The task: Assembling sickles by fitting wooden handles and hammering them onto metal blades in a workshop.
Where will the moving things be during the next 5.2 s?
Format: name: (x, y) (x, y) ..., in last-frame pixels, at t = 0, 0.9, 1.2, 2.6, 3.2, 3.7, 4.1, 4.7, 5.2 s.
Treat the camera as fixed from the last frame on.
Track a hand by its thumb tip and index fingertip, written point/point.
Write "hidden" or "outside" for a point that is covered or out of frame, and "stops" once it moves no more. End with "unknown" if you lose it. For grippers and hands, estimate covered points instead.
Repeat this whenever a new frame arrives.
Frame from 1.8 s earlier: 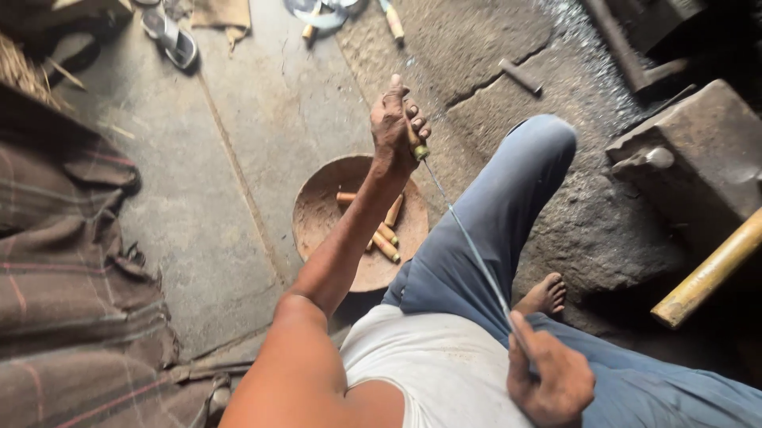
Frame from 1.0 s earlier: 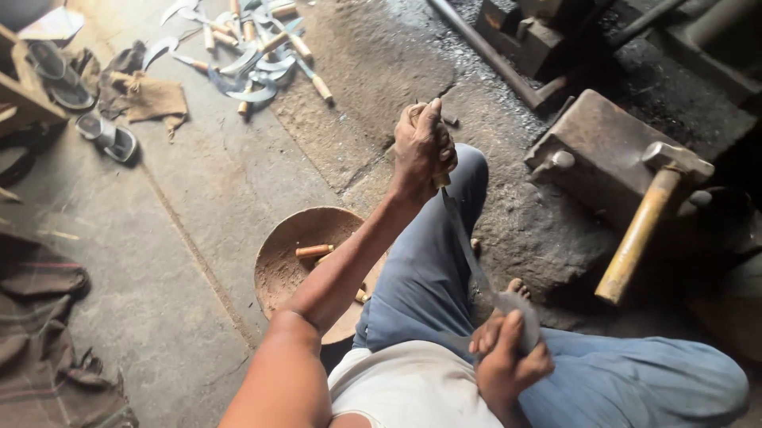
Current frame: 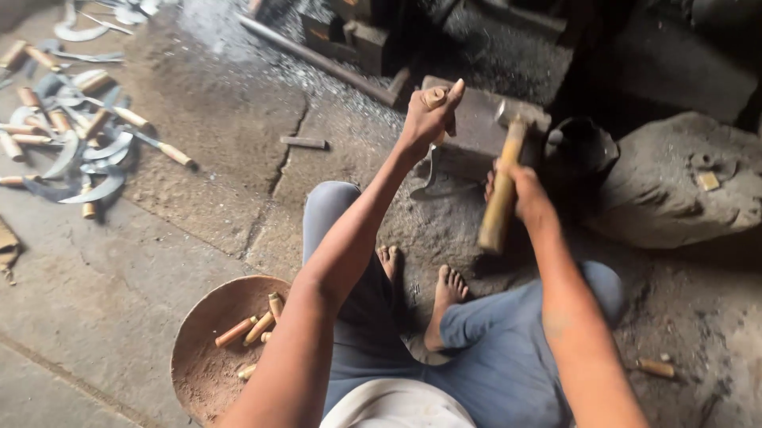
sickle with wooden handle: (432, 149) (452, 140) (459, 138) (444, 188) (456, 157) (450, 146) (445, 142) (448, 195) (444, 187)
large hammer with yellow handle: (506, 172) (575, 118) (523, 179) (529, 140) (527, 183) (510, 183) (530, 195) (484, 156) (496, 149)
left hand: (461, 83)/(452, 104) (478, 128)/(455, 143) (482, 133)/(464, 145) (469, 155)/(455, 167) (478, 145)/(468, 158) (464, 134)/(458, 147) (459, 141)/(441, 130) (461, 145)/(463, 167) (457, 141)/(460, 164)
right hand: (500, 163)/(493, 166) (527, 145)/(535, 148) (497, 175)/(515, 166) (524, 131)/(507, 151) (539, 150)/(517, 175) (509, 165)/(502, 186) (545, 162)/(518, 190) (480, 117)/(479, 146) (492, 130)/(487, 154)

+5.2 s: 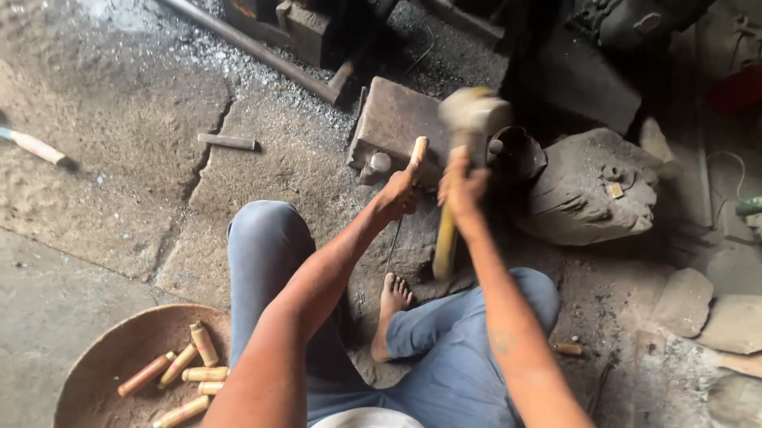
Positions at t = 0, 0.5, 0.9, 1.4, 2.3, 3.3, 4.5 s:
sickle with wooden handle: (402, 204) (402, 196) (382, 168) (365, 141) (363, 147) (369, 149) (361, 153)
large hammer with yellow handle: (460, 172) (446, 198) (475, 204) (492, 179) (490, 146) (559, 123) (480, 145)
left hand: (416, 159)/(418, 182) (412, 161)/(411, 182) (390, 129)/(389, 136) (341, 130)/(337, 129) (339, 134)/(338, 138) (344, 131)/(337, 134) (338, 137)/(336, 137)
right hand: (457, 153)/(450, 175) (440, 169)/(439, 192) (473, 172)/(468, 199) (492, 158)/(479, 179) (474, 152)/(476, 172) (531, 123)/(543, 135) (451, 163)/(464, 164)

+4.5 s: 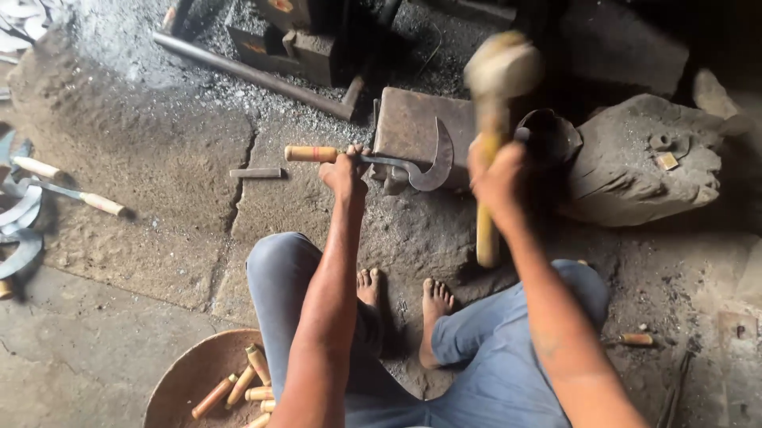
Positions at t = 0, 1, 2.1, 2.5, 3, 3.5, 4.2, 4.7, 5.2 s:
sickle with wooden handle: (375, 159) (376, 163) (370, 161) (366, 154) (366, 150) (365, 146) stops
large hammer with yellow handle: (493, 137) (529, 115) (486, 149) (513, 131) (523, 129) (521, 141) (478, 170) (467, 183) (464, 198)
left hand: (349, 147)/(349, 147) (347, 145)/(344, 148) (338, 144)/(333, 150) (335, 142)/(327, 148) (337, 138)/(327, 146) (335, 137)/(331, 144) (330, 142)/(323, 145) stops
right hand: (465, 160)/(479, 158) (499, 128)/(511, 146) (465, 163)/(474, 165) (484, 150)/(490, 154) (487, 149)/(494, 157) (486, 161)/(493, 167) (464, 182)/(476, 186) (455, 188)/(469, 189) (457, 200)/(465, 199)

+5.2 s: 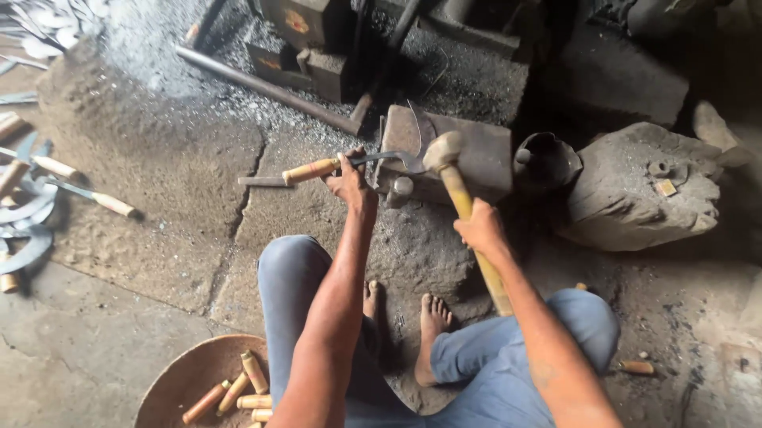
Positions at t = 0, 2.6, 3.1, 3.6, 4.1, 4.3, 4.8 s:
large hammer with yellow handle: (467, 212) (490, 221) stops
left hand: (339, 154)/(334, 160) (257, 362)/(239, 358) unknown
right hand: (460, 214)/(468, 214) (640, 286)/(637, 280) outside (538, 395)/(533, 397) (500, 384)/(499, 388) (512, 349)/(510, 352) (547, 255)/(539, 257)

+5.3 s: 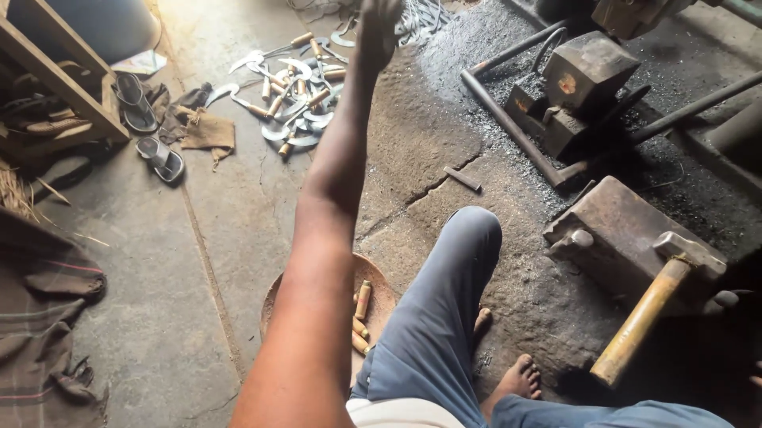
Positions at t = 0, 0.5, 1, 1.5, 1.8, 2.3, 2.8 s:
left hand: outside (372, 41)/(374, 41) (501, 57)/(502, 86) (496, 92)/(456, 88) (494, 96)/(450, 92) (492, 99)/(449, 95) (423, 24)/(425, 16)
right hand: outside/(759, 351) (678, 323)/(669, 327) (648, 307)/(640, 312) (646, 301)/(640, 310) (640, 301)/(638, 310) (647, 314)/(643, 320) (661, 323)/(658, 325)

